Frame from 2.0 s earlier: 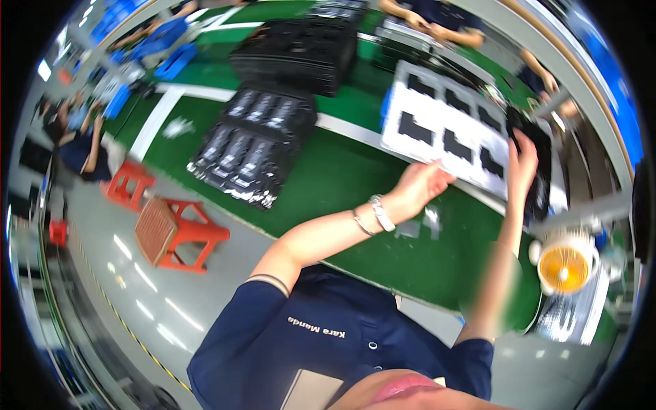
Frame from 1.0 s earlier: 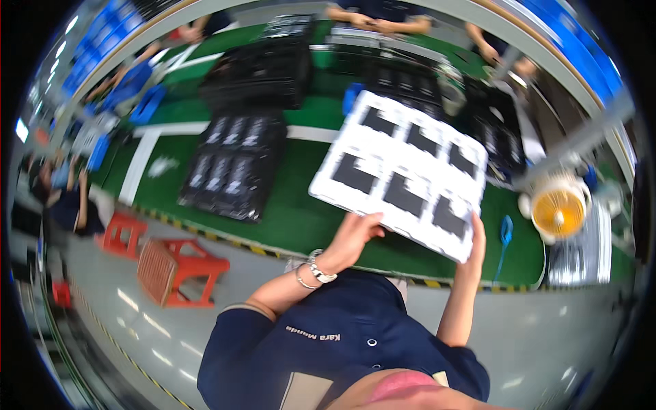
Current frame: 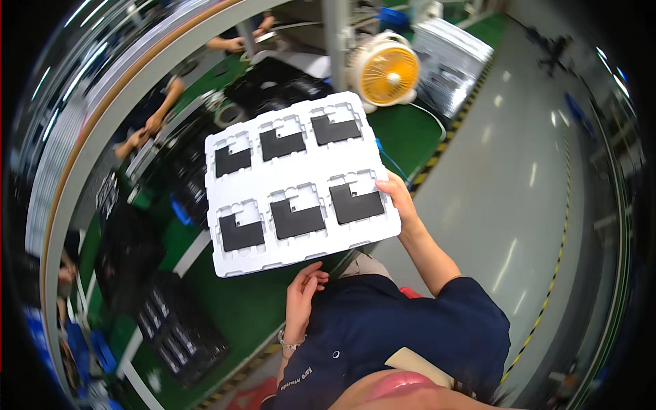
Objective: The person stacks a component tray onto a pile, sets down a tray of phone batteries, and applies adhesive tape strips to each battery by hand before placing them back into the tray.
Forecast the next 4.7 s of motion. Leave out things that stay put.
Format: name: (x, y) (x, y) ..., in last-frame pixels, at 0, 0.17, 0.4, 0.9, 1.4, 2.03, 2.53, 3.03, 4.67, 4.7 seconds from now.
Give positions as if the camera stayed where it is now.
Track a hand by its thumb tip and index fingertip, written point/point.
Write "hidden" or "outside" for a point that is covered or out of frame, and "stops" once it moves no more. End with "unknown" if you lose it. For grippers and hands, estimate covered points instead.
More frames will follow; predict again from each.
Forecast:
white tray with six L-shaped batteries: (292, 182) (318, 173) (374, 166) (474, 157) (442, 123) (264, 183) (263, 172) (316, 148) (501, 49) (501, 49)
empty white tray: (457, 39) (457, 39) (457, 39) (457, 39) (457, 39) (457, 39) (461, 41) (451, 63) stops
left hand: (317, 278)/(321, 265) (314, 275)/(321, 263) (324, 269)/(332, 259) (371, 249)/(377, 234) (374, 181)/(371, 153) (247, 258)/(250, 233) (247, 245)/(245, 219) (287, 220)/(284, 194) (468, 86)/(464, 96) (467, 83)/(464, 93)
right hand: (380, 183)/(363, 170) (405, 195)/(388, 177) (457, 205)/(442, 183) (523, 230)/(517, 207) (510, 209)/(487, 185) (473, 66)/(481, 61) (473, 67)/(475, 59) (455, 96)/(461, 84) (514, 61)/(514, 57) (513, 57)/(513, 54)

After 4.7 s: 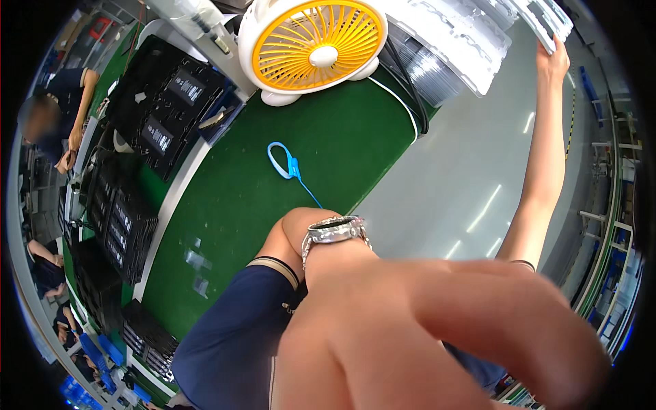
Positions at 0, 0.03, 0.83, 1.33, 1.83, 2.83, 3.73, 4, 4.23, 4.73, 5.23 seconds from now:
white tray with six L-shaped batteries: (538, 15) (538, 14) outside (456, 24) (456, 17) (449, 23) (441, 50) (452, 56) (467, 43) outside outside
white tray with three L-shaped batteries: outside outside outside outside outside outside (453, 12) (461, 15) (473, 1) outside outside
left hand: (356, 387)/(333, 391) (363, 381)/(337, 387) (217, 141)/(180, 133) (469, 63)/(480, 67) (466, 68)/(472, 66) (461, 62)/(469, 67) (469, 66)/(470, 63) (472, 77)/(471, 60) (471, 77)/(465, 59) stops
right hand: (552, 35)/(552, 30) (551, 30)/(551, 26) (521, 7)/(522, 5) (516, 90)/(510, 81) (519, 20)/(524, 32) (552, 70)/(545, 62) (514, 89)/(503, 85) (525, 75)/(515, 72) (545, 64)/(539, 62) (526, 12)/(523, 13) (517, 19)/(516, 27)

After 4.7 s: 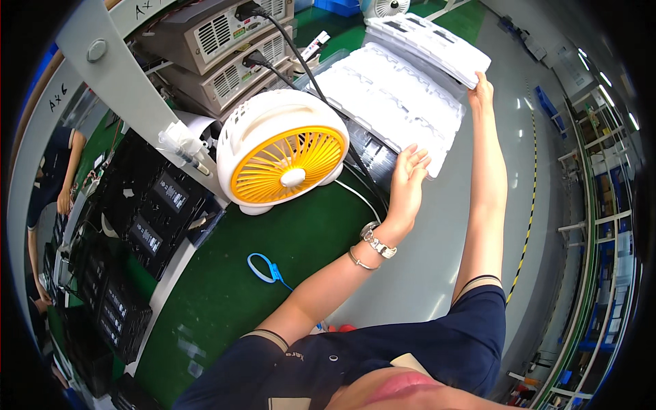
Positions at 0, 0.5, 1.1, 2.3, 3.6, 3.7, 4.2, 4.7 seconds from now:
empty white tray: (392, 102) (392, 102) (392, 102) (423, 86) (431, 42) stops
left hand: (424, 163)/(417, 146) (427, 164)/(420, 146) (428, 166)/(422, 147) (420, 162)/(425, 148) (418, 157)/(423, 144) (425, 158)/(431, 145) (471, 166)/(478, 150) (379, 409)/(390, 396)
right hand: (476, 67)/(473, 69) (468, 74)/(467, 82) (469, 75)/(470, 83) (499, 115)/(499, 109) (430, 65)/(429, 53) (438, 67)/(440, 52) (360, 305)/(364, 289) (315, 333)/(304, 325)

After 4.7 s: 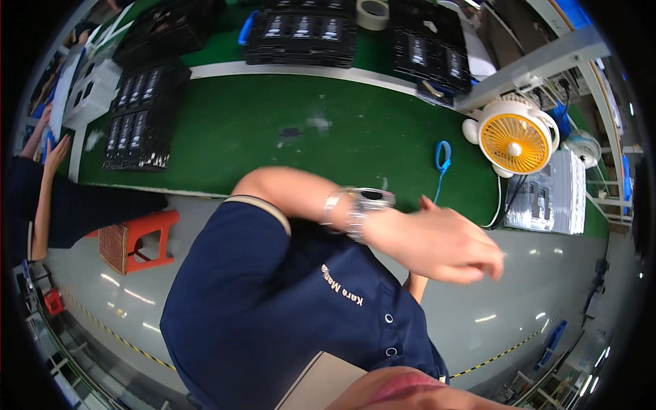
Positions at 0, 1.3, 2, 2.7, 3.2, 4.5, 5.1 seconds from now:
clear plastic film scrap: (290, 133) (290, 130) (242, 201) (88, 152) hidden hidden hidden
clear plastic film strip: (318, 123) (318, 123) (318, 123) (318, 123) (318, 123) (309, 124) (304, 132)
left hand: (475, 278)/(487, 275) (258, 168)/(259, 149) (244, 206)/(252, 208) (85, 158)/(87, 156) (93, 183)/(91, 181) (250, 33)/(264, 35) (265, 32)/(270, 35)
right hand: (410, 216)/(416, 202) (294, 160)/(305, 130) (270, 215)/(251, 202) (299, 185)/(288, 177) (295, 188)/(282, 175) (321, 137)/(328, 115) (318, 143)/(323, 130)

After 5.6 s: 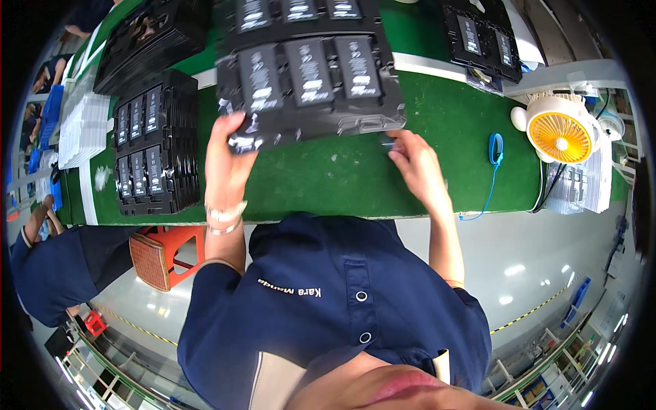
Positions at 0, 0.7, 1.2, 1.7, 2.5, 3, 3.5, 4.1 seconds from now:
black tray of phone batteries: (305, 46) (278, 165) (280, 150) (279, 145) (331, 150) (338, 150) stops
black phone battery: (253, 10) (233, 132) (238, 121) (238, 121) (295, 117) (301, 123) (261, 144) (269, 143)
black phone battery: (299, 7) (266, 124) (268, 112) (266, 111) (326, 117) (312, 111) (292, 104) (292, 104)
black phone battery: (344, 6) (301, 119) (299, 105) (296, 102) hidden hidden (327, 101) (327, 101)
left hand: (226, 117)/(240, 104) (234, 236)/(242, 213) (243, 219)/(250, 197) (246, 213)/(248, 190) (297, 197)/(283, 189) (279, 154)/(290, 155) (257, 114)/(270, 117) (271, 118)/(271, 126)
right hand: (395, 153)/(393, 134) (341, 20)/outside (359, 89)/(362, 76) (370, 114)/(361, 90) (319, 92)/(314, 75) (312, 135)/(297, 115) (296, 158)/(270, 139) (299, 149)/(289, 129)

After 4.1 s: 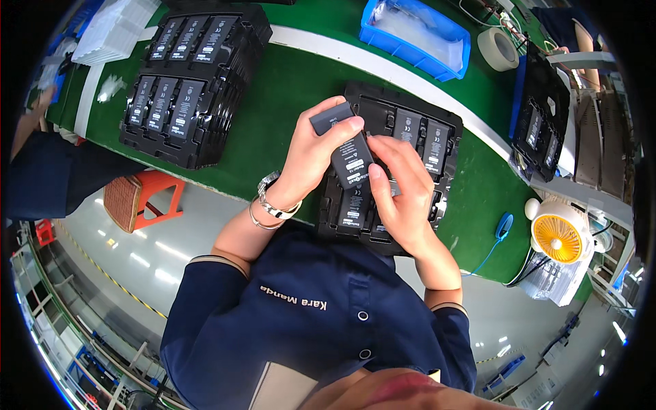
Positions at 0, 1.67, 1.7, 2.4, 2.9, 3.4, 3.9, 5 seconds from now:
black phone battery: (343, 143) (368, 133) (369, 133) hidden hidden hidden hidden (380, 117)
black phone battery: (406, 128) (406, 128) (410, 140) (366, 140) (368, 146) (376, 156) (384, 164) (408, 127)
black phone battery: (436, 146) (436, 146) (436, 146) (436, 146) (436, 146) (436, 146) hidden (395, 156)
left hand: (359, 119)/(353, 126) (375, 107)/(372, 95) (376, 105)/(376, 90) (380, 112)/(373, 121) (389, 124)/(379, 130) (395, 139)/(384, 142) (390, 125)/(390, 142) (383, 112)/(412, 144)
right hand: (372, 165)/(374, 141) (405, 155)/(411, 132) (407, 154)/(411, 134) (386, 160)/(389, 137) (388, 161)/(395, 147) (398, 150)/(392, 156) (408, 144)/(397, 134) (405, 185)/(408, 170)

